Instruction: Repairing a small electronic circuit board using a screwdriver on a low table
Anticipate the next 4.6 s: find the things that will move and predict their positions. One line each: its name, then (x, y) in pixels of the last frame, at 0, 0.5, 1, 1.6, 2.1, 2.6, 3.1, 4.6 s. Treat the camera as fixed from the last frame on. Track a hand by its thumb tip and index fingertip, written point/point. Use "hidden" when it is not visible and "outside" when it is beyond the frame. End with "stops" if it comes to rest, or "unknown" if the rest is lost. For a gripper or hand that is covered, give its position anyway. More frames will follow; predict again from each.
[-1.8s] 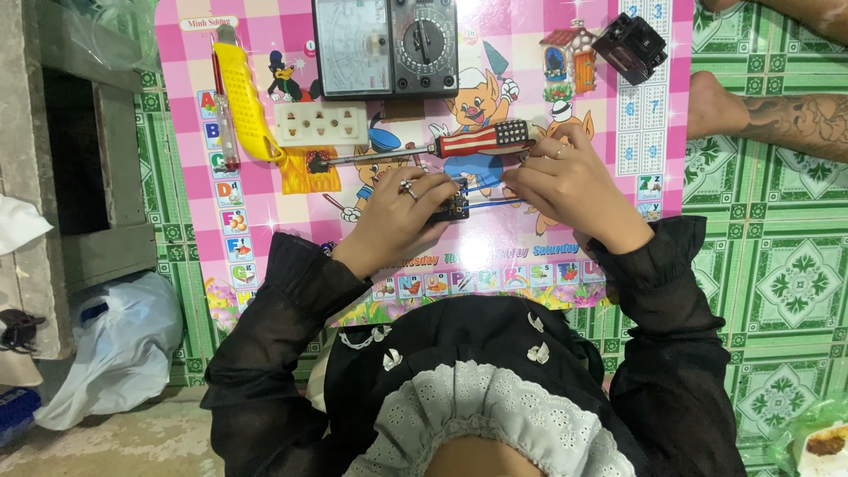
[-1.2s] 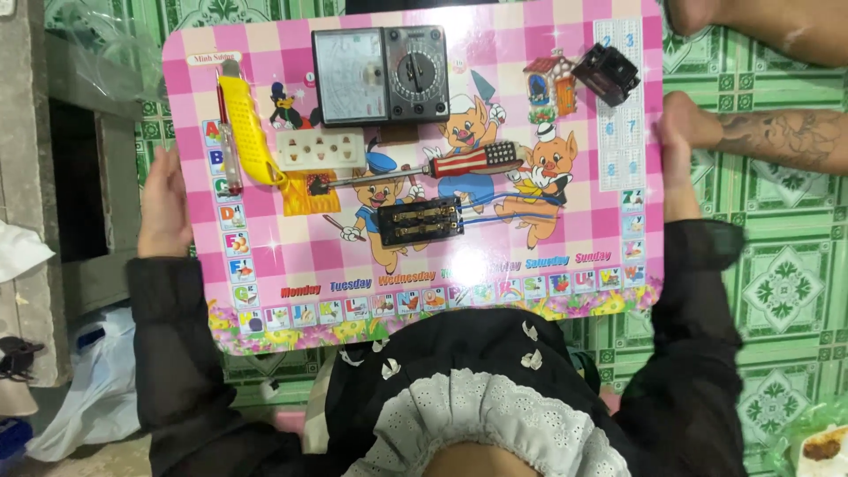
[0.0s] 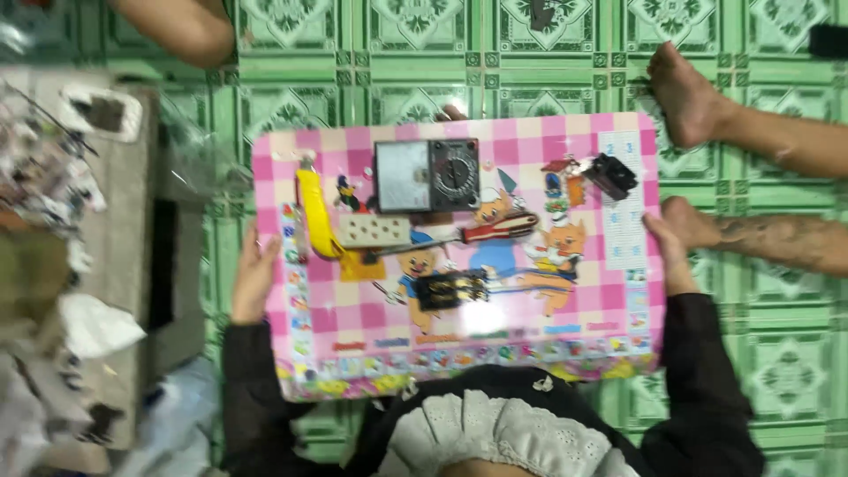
screwdriver with American flag handle: (466, 236) (466, 236) (466, 236) (480, 237) (502, 221) (495, 215) (486, 214) (569, 217)
left hand: (276, 236)/(259, 212) (280, 244)/(264, 226) (295, 236)/(269, 229) (297, 237)/(264, 219) (389, 265)/(378, 242) (454, 180)/(446, 164) (444, 176)/(444, 171) (456, 241)/(456, 239)
right hand: (651, 205)/(651, 192) (649, 215)/(640, 226) (643, 220)/(657, 211) (524, 250)/(528, 218) (562, 210)/(559, 183) (558, 199)/(550, 175) (554, 197)/(548, 174) (643, 201)/(659, 195)

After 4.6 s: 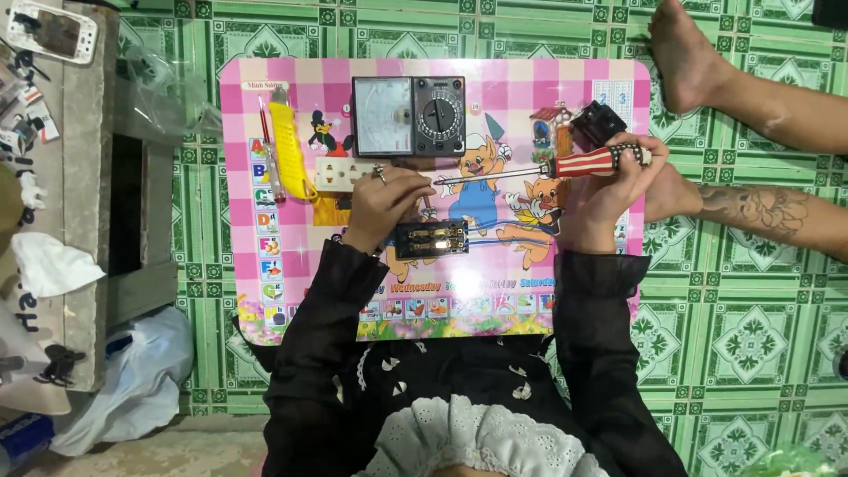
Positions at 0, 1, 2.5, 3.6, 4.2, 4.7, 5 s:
right hand: (628, 147)/(645, 141) (625, 147)/(641, 142) (608, 146)/(635, 114) (616, 146)/(638, 119) (617, 148)/(642, 120) stops

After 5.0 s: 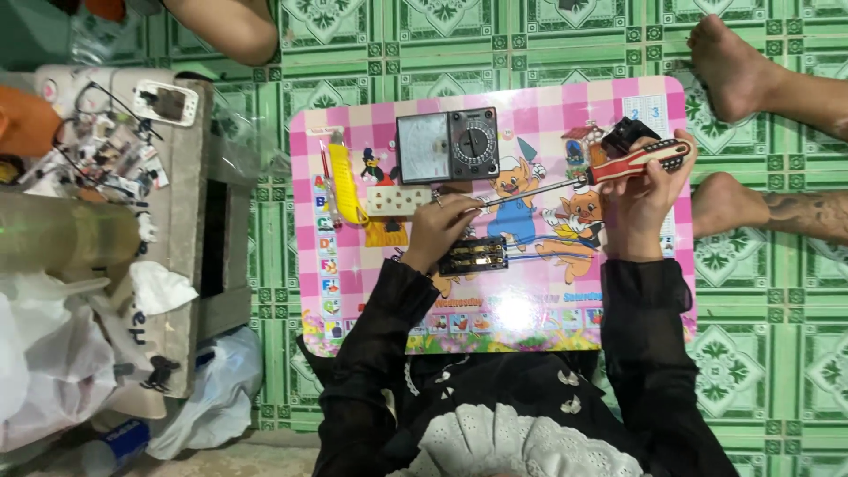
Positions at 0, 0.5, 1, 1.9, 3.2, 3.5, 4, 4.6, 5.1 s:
pink cartoon lap table: (482, 221) (482, 221) (482, 221) (482, 221) (482, 221) (461, 219) stops
screwdriver with American flag handle: (590, 176) (593, 177) (589, 181) (577, 187) (688, 191) (731, 234) (702, 250) (704, 253) (608, 194)
left hand: (476, 212)/(481, 207) (478, 215)/(478, 207) (477, 219)/(476, 213) (474, 222)/(470, 221) (272, 289)/(272, 280) (299, 310)/(294, 302) (292, 287)/(301, 278) (269, 330)/(273, 320) (474, 230)/(474, 225)
right hand: (654, 159)/(681, 131) (655, 163)/(677, 138) (648, 164)/(667, 139) (632, 174)/(653, 145) (751, 222)/(752, 198) (786, 275)/(785, 251) (801, 264)/(795, 243) (818, 260)/(801, 246) (713, 189)/(696, 159)

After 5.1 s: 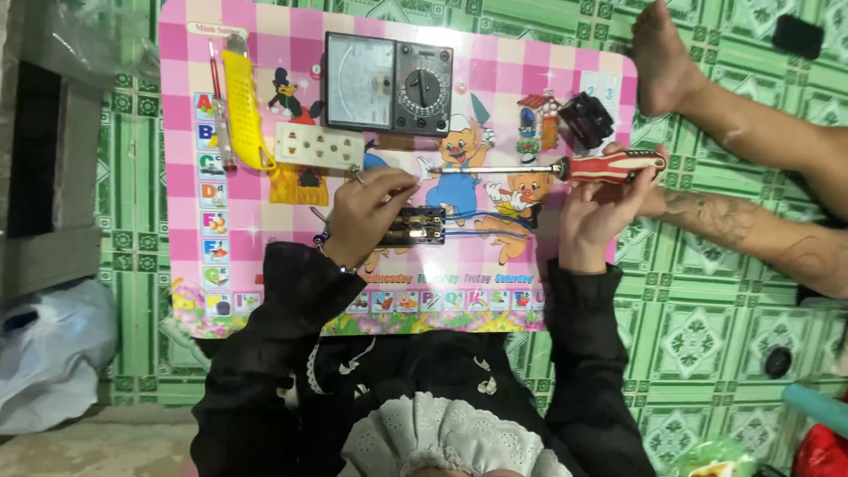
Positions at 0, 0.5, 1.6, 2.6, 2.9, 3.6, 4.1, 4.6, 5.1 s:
screwdriver with American flag handle: (559, 168) (544, 181) (545, 182) (543, 181) (559, 188) (580, 166) (559, 164) (553, 169) (551, 179)
black circuit block with blue wires: (408, 227) (408, 227) (408, 227) (409, 229) (410, 229) (420, 212) stops
left hand: (417, 188)/(419, 182) (422, 204)/(423, 200) (424, 205)/(422, 201) (431, 216)/(423, 195) (432, 262)/(436, 190) (435, 231)/(442, 190) stops
right hand: (662, 178)/(649, 145) (624, 173)/(626, 148) (636, 175)/(639, 146) (627, 164)/(623, 139) (660, 179)/(665, 151) (656, 166)/(717, 119) (614, 172)/(671, 117) (600, 179)/(659, 124) (593, 199)/(657, 144)

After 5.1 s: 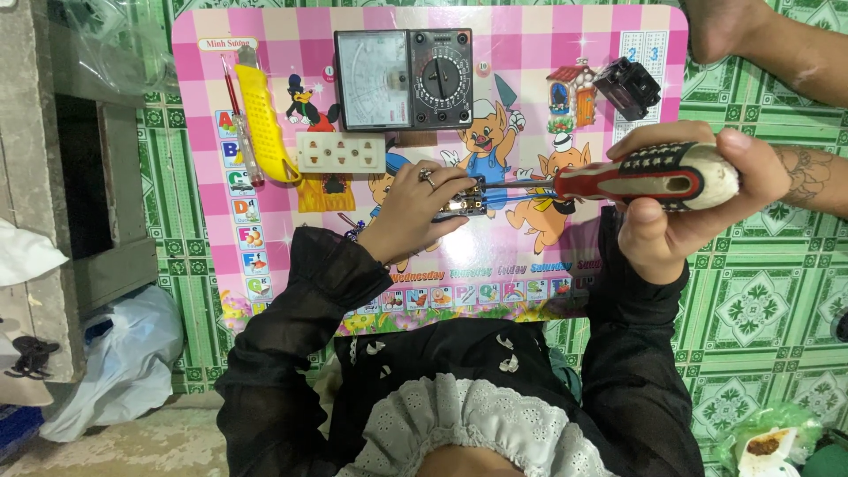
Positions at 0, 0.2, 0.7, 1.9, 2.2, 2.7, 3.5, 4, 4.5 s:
screwdriver with American flag handle: (594, 183) (586, 189) (580, 197) (588, 183) (591, 182) (594, 177) (591, 184) (589, 180) (606, 197)
right hand: (642, 203)/(720, 140) (626, 216)/(698, 160) (619, 232)/(684, 184) (633, 207)/(707, 144) (637, 202)/(709, 138) (643, 197)/(716, 132) (632, 209)/(707, 149) (623, 204)/(698, 152) (655, 224)/(736, 163)

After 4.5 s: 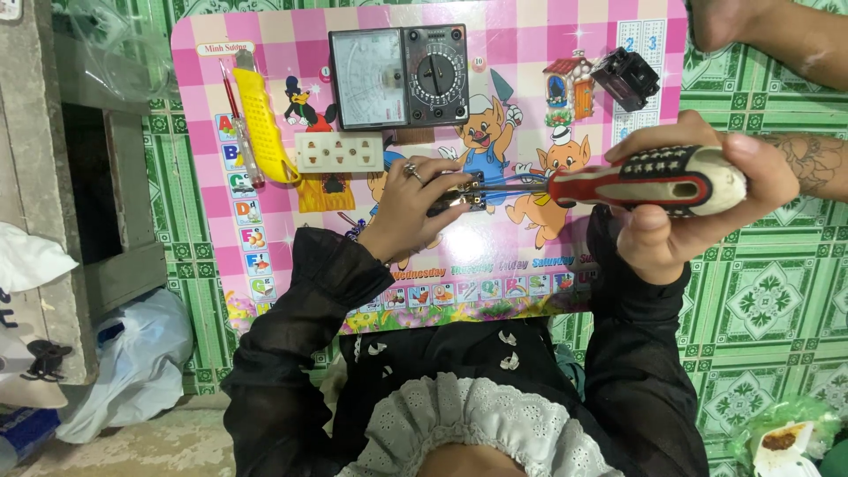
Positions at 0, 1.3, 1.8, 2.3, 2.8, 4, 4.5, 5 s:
screwdriver with American flag handle: (594, 187) (582, 164) (565, 169) (559, 172) (546, 179) (608, 194) (628, 199) (647, 204)
left hand: (468, 205)/(467, 178) (494, 195)/(488, 189) (495, 200)/(487, 175) (493, 198)/(482, 175) (492, 197)/(481, 175) (486, 189)/(483, 183) (484, 186)/(483, 177) (475, 179)/(481, 167)
right hand: (643, 213)/(722, 147) (564, 165)/(673, 97) (545, 174)/(647, 124) (530, 180)/(615, 131) (515, 191)/(584, 141) (622, 195)/(723, 164) (664, 200)/(779, 177) (714, 209)/(831, 187)

